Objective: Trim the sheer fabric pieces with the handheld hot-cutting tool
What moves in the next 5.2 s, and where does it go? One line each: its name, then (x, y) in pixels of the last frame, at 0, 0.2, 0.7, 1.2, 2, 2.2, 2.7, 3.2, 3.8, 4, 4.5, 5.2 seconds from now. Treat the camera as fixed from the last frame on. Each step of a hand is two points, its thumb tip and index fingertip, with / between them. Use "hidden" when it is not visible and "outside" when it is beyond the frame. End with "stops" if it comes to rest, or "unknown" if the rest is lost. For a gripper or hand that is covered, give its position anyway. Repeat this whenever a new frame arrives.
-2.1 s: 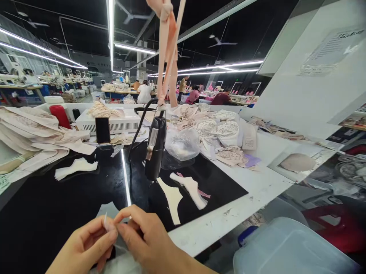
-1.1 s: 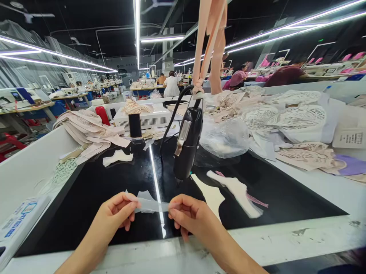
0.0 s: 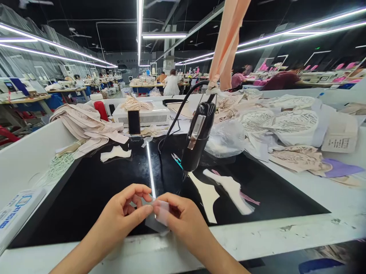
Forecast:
sheer white fabric piece: (156, 216) (150, 207) (145, 201) (145, 196) (142, 199) (143, 200) (143, 200) (145, 194) (145, 194) (145, 194) (150, 202) (151, 204)
black handheld hot-cutting tool: (198, 137) (198, 137) (198, 137) (198, 137) (198, 137) (198, 137) (198, 137) (198, 137) (198, 137) (198, 137) (198, 137) (172, 143)
left hand: (152, 207)/(152, 200) (156, 211)/(155, 209) (152, 203)/(147, 216) (142, 193)/(140, 194) (134, 197)/(134, 205) (134, 197)/(134, 205) (134, 197)/(134, 206) (140, 198)/(144, 202) (144, 200)/(149, 200) (145, 202)/(148, 199) (148, 208)/(150, 205) (149, 210)/(149, 208)
right hand: (152, 205)/(153, 216) (155, 199)/(155, 205) (158, 205)/(152, 198) (152, 195)/(148, 199) (150, 194)/(148, 200) (149, 194)/(147, 201) (150, 195)/(148, 203) (150, 197)/(148, 204) (150, 197)/(150, 207) (149, 196)/(148, 205) (195, 165)/(227, 133) (145, 154)/(158, 147)

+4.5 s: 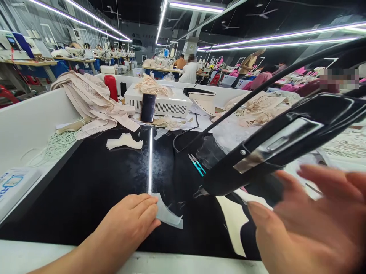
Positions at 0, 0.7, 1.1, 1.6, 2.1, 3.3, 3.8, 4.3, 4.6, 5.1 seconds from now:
black handheld hot-cutting tool: (277, 142) (219, 151) (218, 149) (204, 148) (201, 147) (280, 188) (286, 197) (288, 195) (288, 194) (297, 193)
left hand: (160, 219)/(159, 211) (161, 221)/(157, 214) (163, 224)/(159, 215) (162, 223)/(159, 212) (163, 223)/(159, 212) (163, 234)/(164, 216) (165, 234)/(166, 219) (169, 233)/(175, 230) (171, 235)/(176, 231) (174, 239)/(176, 228)
right hand: (260, 195)/(354, 160) (182, 163)/(193, 151) (176, 160)/(194, 150) (169, 158)/(185, 149) (166, 155)/(180, 149) (236, 211)/(229, 171) (243, 223)/(231, 177) (244, 224)/(231, 179) (241, 222)/(232, 178) (242, 215)/(240, 177)

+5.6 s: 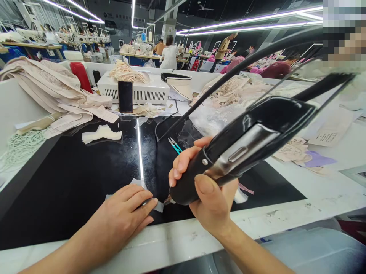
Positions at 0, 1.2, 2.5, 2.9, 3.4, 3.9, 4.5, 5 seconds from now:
black handheld hot-cutting tool: (240, 149) (233, 155) (144, 132) (139, 133) (208, 150) (223, 161) (219, 161) (193, 137)
left hand: (155, 215)/(158, 202) (157, 226)/(161, 212) (110, 193)/(115, 194) (111, 194)/(115, 191) (112, 191)/(110, 196) (109, 192)/(110, 190) (107, 194)/(113, 196) (100, 207)/(113, 197)
right hand: (194, 175)/(199, 147) (195, 175)/(197, 151) (107, 155)/(127, 139) (103, 155)/(124, 140) (166, 173)/(177, 144) (180, 187)/(188, 151) (178, 183)/(184, 152) (150, 158)/(164, 134)

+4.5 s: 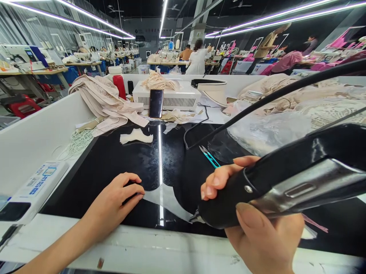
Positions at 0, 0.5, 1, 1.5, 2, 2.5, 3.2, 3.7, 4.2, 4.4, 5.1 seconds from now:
sheer white fabric piece: (166, 197) (165, 196) (159, 199) (157, 199) (157, 202) (166, 204) (166, 206) (164, 205) (162, 208) (162, 208) (160, 197)
black handheld hot-cutting tool: (292, 180) (256, 150) (175, 142) (175, 142) (175, 147) (219, 139) (214, 143) (204, 145) (202, 153) (201, 152) (225, 139)
left hand: (139, 193)/(143, 197) (133, 204)/(143, 197) (137, 212)/(146, 200) (132, 207)/(140, 201) (129, 198)/(138, 195) (134, 203)/(145, 206) (144, 217)/(163, 192) (144, 225)/(164, 190) (146, 227)/(168, 191) (146, 228)/(168, 190) (146, 205)/(149, 200)
right hand: (234, 196)/(236, 164) (203, 165)/(212, 144) (143, 157)/(157, 147) (142, 158)/(156, 148) (140, 165)/(156, 148) (178, 156)/(189, 137) (175, 158)/(189, 147) (165, 161)/(180, 148) (164, 170)/(175, 154) (165, 170)/(175, 152) (185, 156)/(193, 137)

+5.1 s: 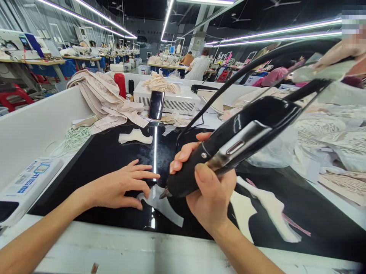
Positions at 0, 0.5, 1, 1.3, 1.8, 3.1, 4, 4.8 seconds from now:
sheer white fabric piece: (157, 199) (151, 185) (150, 187) (150, 187) (150, 188) (148, 188) (151, 189) (162, 203)
black handheld hot-cutting tool: (234, 146) (227, 142) (209, 140) (209, 140) (211, 140) (202, 151) (222, 161) (262, 154)
left hand: (143, 207)/(147, 201) (149, 190)/(156, 177) (151, 217)/(161, 183) (150, 216)/(162, 183) (148, 216)/(162, 182) (146, 216)/(162, 185) (150, 207)/(161, 183) (154, 207)/(161, 206)
right hand: (194, 160)/(200, 141) (187, 152)/(201, 142) (176, 151)/(189, 142) (177, 150)/(189, 142) (181, 148)/(193, 141) (167, 162)/(179, 150) (188, 180)/(192, 154) (215, 165)/(221, 148)

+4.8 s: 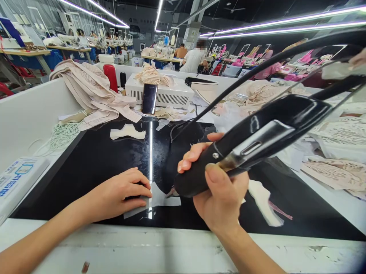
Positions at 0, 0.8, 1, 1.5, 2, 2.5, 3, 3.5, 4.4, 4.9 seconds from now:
sheer white fabric piece: (155, 197) (151, 197) (154, 194) (154, 192) (151, 194) (154, 195) (151, 196) (153, 196) (151, 193) (141, 166)
black handheld hot-cutting tool: (250, 145) hidden hidden hidden hidden hidden hidden (290, 164) (310, 119) (310, 119)
left hand: (147, 201)/(154, 200) (144, 204)/(155, 199) (144, 205)/(154, 199) (141, 211)/(155, 201) (142, 214)/(155, 201) (146, 212)/(155, 204) (147, 219)/(165, 205) (146, 216)/(165, 205) (146, 189)/(150, 189) (141, 158)/(139, 160)
right hand: (203, 158)/(211, 140) (179, 176)/(190, 150) (180, 168)/(194, 147) (184, 173)/(192, 147) (180, 184)/(188, 152) (211, 167)/(217, 144) (208, 171)/(215, 149) (228, 170)/(235, 150) (201, 181)/(207, 174) (149, 157)/(150, 162)

